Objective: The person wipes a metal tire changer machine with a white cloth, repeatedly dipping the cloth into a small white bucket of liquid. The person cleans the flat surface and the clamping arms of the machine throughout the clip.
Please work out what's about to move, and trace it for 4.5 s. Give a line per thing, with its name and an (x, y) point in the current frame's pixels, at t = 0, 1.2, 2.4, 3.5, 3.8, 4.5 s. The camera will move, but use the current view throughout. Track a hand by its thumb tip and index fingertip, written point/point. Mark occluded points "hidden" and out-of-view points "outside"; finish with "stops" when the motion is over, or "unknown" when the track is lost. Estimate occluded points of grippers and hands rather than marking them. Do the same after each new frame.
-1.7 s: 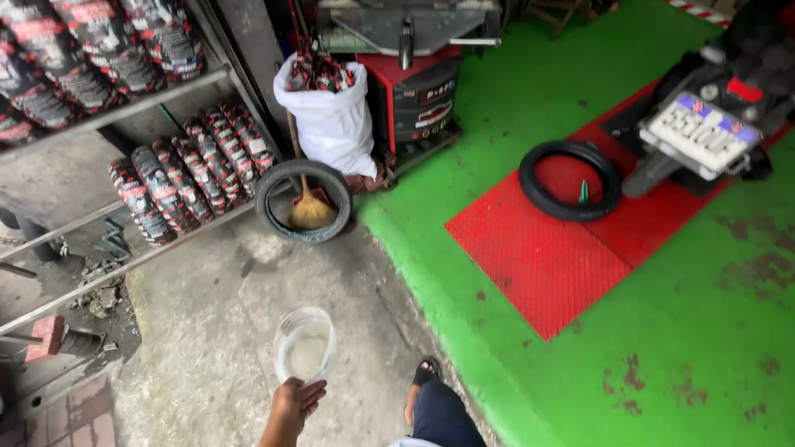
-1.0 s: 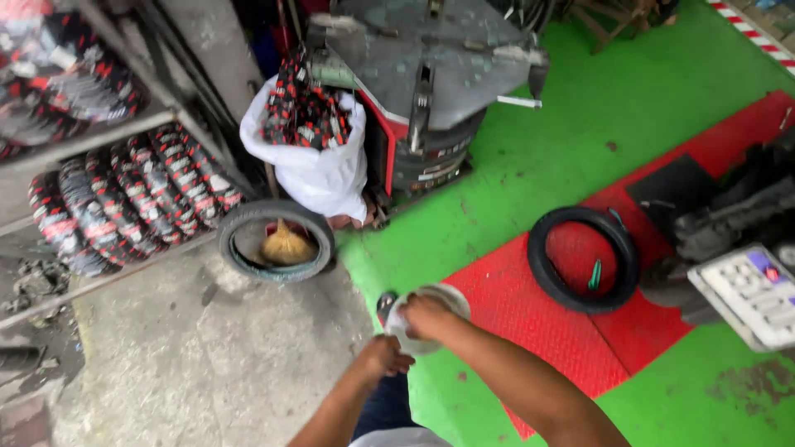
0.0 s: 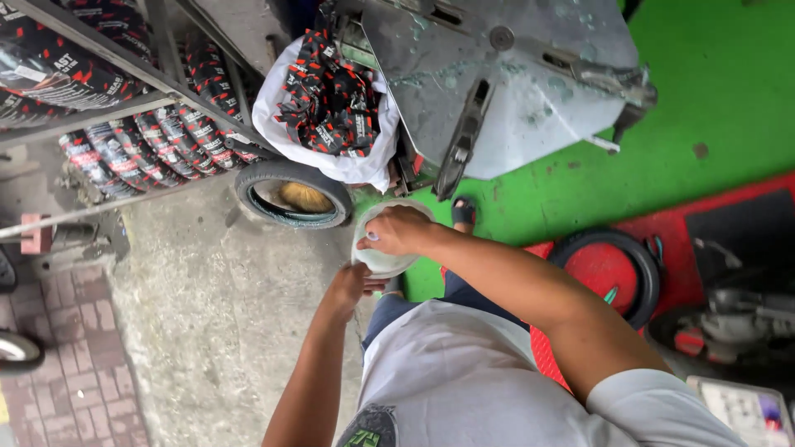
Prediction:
small translucent white plastic bucket: (390, 241) (374, 132) (366, 133) (357, 138) (354, 128) (357, 127)
white cloth: (371, 236) (543, 59) hidden (331, 98) (330, 107) (328, 105)
left hand: (374, 268)/(383, 271) (381, 159)/(387, 165) (373, 161)/(374, 167) (360, 166)/(369, 169) (355, 161)/(369, 168) (353, 162)/(371, 168)
right hand: (362, 241)/(376, 240) (542, 53)/(557, 50) (371, 133)/(373, 129) (322, 108)/(322, 98) (314, 109)/(327, 114) (336, 120)/(323, 99)

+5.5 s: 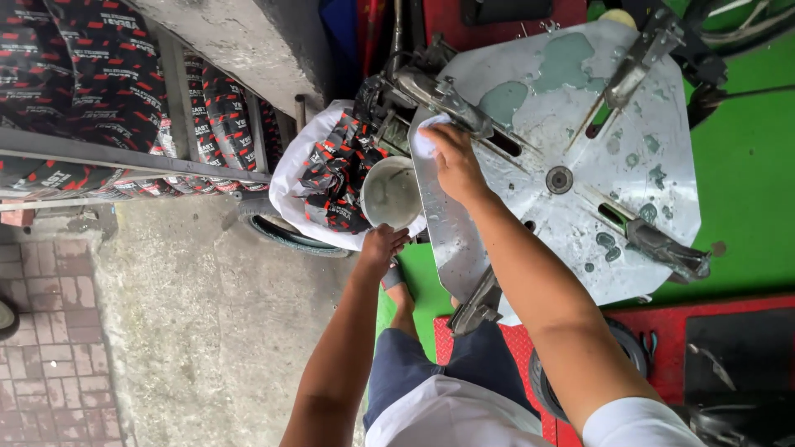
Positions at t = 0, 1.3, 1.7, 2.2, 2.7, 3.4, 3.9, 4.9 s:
small translucent white plastic bucket: (393, 194) (388, 191) (360, 237) (356, 329) (360, 354) (475, 381) (564, 311) (561, 304)
white cloth: (430, 135) (437, 147) (626, 108) (652, 74) (734, 151) (606, 213) (605, 219) (585, 299)
left hand: (394, 225)/(399, 227) (384, 226)/(394, 228) (349, 278)/(362, 265) (382, 382)/(387, 358) (380, 400)/(392, 382) (500, 417)/(499, 408) (580, 343)/(580, 331) (586, 324)/(583, 315)
right hand: (438, 149)/(422, 132) (450, 161)/(454, 122) (640, 129)/(658, 88) (673, 86)/(682, 49) (754, 134)/(783, 126) (620, 237)/(597, 209) (621, 226)/(602, 222) (598, 295)/(582, 293)

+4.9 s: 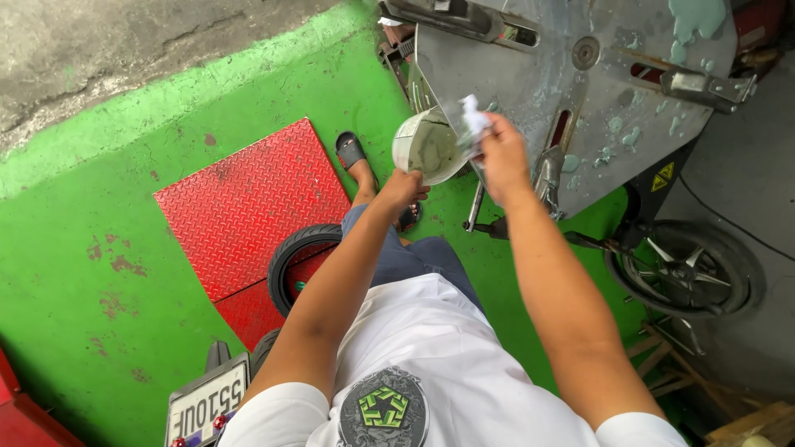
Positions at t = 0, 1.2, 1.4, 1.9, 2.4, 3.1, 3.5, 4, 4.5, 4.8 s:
small translucent white plastic bucket: (430, 147) (418, 153) (423, 171) (416, 180) (432, 191) (439, 182) (435, 187) (424, 192) stops
white cloth: (472, 123) (435, 160) (428, 168) (410, 186) (413, 181) (417, 174) (415, 180) (412, 187) (409, 195) (424, 193)
left hand: (420, 176)/(422, 180) (399, 194)/(401, 195) (401, 202)/(390, 174) (392, 201)/(393, 195) (399, 214)/(402, 208) (408, 209)/(414, 204) (406, 217)/(412, 208) (394, 223)/(398, 213) stops
right hand: (484, 130)/(477, 117) (417, 163)/(421, 161) (403, 193)/(406, 167) (398, 170)/(404, 164) (409, 191)/(415, 184) (430, 193)/(420, 160) (420, 182)/(412, 168) (401, 188)/(406, 187) (411, 195)/(411, 195) (430, 215)/(422, 188)

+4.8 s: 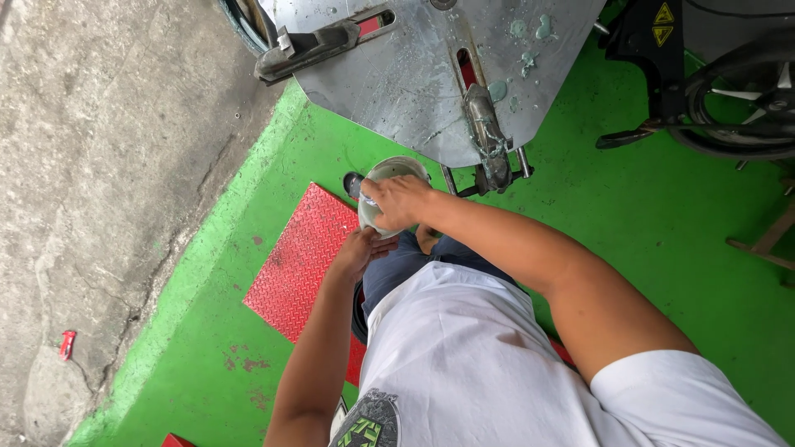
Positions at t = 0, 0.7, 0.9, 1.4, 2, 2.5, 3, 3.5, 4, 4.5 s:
small translucent white plastic bucket: (393, 195) (395, 193) (394, 192) (393, 182) (387, 179) (391, 179) (413, 175) (405, 173) (384, 159) (377, 163)
white cloth: (369, 199) (394, 183) (386, 182) (360, 197) (356, 196) (423, 85) (463, 115) (422, 135) (437, 87) (434, 104)
left hand: (380, 235)/(387, 225) (389, 224)/(383, 202) (388, 226)/(388, 210) (378, 223)/(386, 214) (375, 220)/(382, 209) (383, 210)/(378, 198) (406, 204)/(410, 203) (405, 201)/(409, 200) (380, 193)/(390, 192) (375, 195)/(380, 191)
right hand: (382, 214)/(367, 195) (394, 193)/(388, 182) (388, 191)/(385, 182) (343, 202)/(360, 204) (353, 205)/(358, 200) (440, 100)/(416, 83) (460, 145)/(457, 117) (424, 162)/(417, 136) (433, 115)/(430, 83) (458, 122)/(436, 106)

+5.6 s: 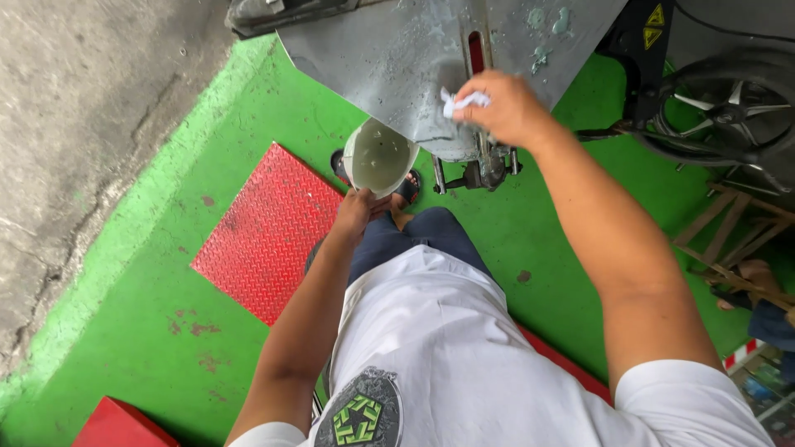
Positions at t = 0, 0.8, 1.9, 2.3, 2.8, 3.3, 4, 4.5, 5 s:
small translucent white plastic bucket: (379, 156) (403, 185) (401, 175) (402, 164) (394, 168) (383, 212) (520, 248) (578, 182) (576, 149)
white cloth: (462, 102) (466, 150) (406, 157) (453, 100) (413, 127) outside outside outside outside
left hand: (373, 193)/(389, 185) (416, 225)/(409, 211) (418, 205)/(419, 203) (409, 203)/(405, 197) (396, 212)/(399, 198) (395, 256)/(386, 232) (553, 281)/(545, 262) (599, 214)/(581, 195) (594, 181)/(582, 166)
right hand: (458, 117)/(459, 106) (470, 172)/(474, 168) (431, 173)/(412, 163) (482, 116)/(465, 100) (428, 136)/(425, 120) outside outside outside outside

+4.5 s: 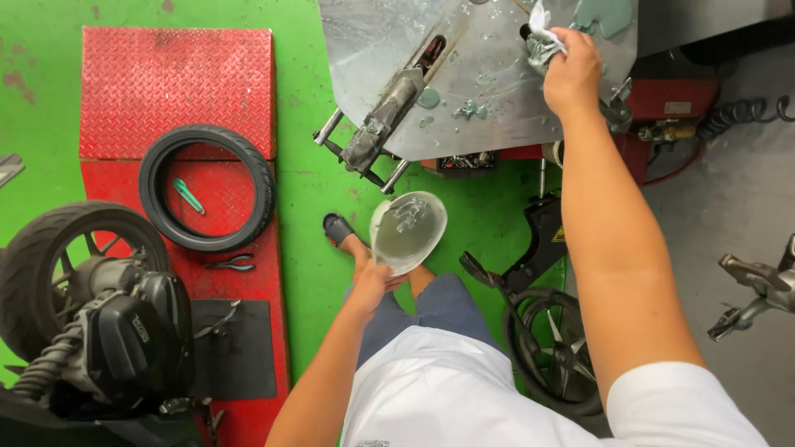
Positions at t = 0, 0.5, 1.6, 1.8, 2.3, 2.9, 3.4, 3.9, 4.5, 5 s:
small translucent white plastic bucket: (407, 232) (431, 210) (428, 191) (427, 188) (435, 183) (434, 184) (437, 177) (435, 178) (423, 192) (418, 199)
white cloth: (542, 37) (510, 23) (413, 120) (411, 142) (458, 102) (463, 94) (467, 129) (506, 110) (396, 143) (388, 147)
left hand: (394, 267)/(402, 251) (418, 242)/(425, 233) (407, 213)/(417, 220) (406, 203)/(420, 215) (408, 202)/(409, 204) (406, 200)/(410, 203) (419, 202)/(426, 207) (419, 205)/(431, 212) (407, 218)/(418, 222) (410, 220)/(420, 224)
right hand: (567, 58)/(552, 31) (527, 26)/(506, 14) (437, 116)/(412, 122) (426, 131)/(411, 145) (478, 96)/(464, 90) (494, 93)/(466, 81) (497, 133)/(476, 125) (524, 123)/(515, 105) (422, 132)/(394, 138) (416, 150)/(390, 140)

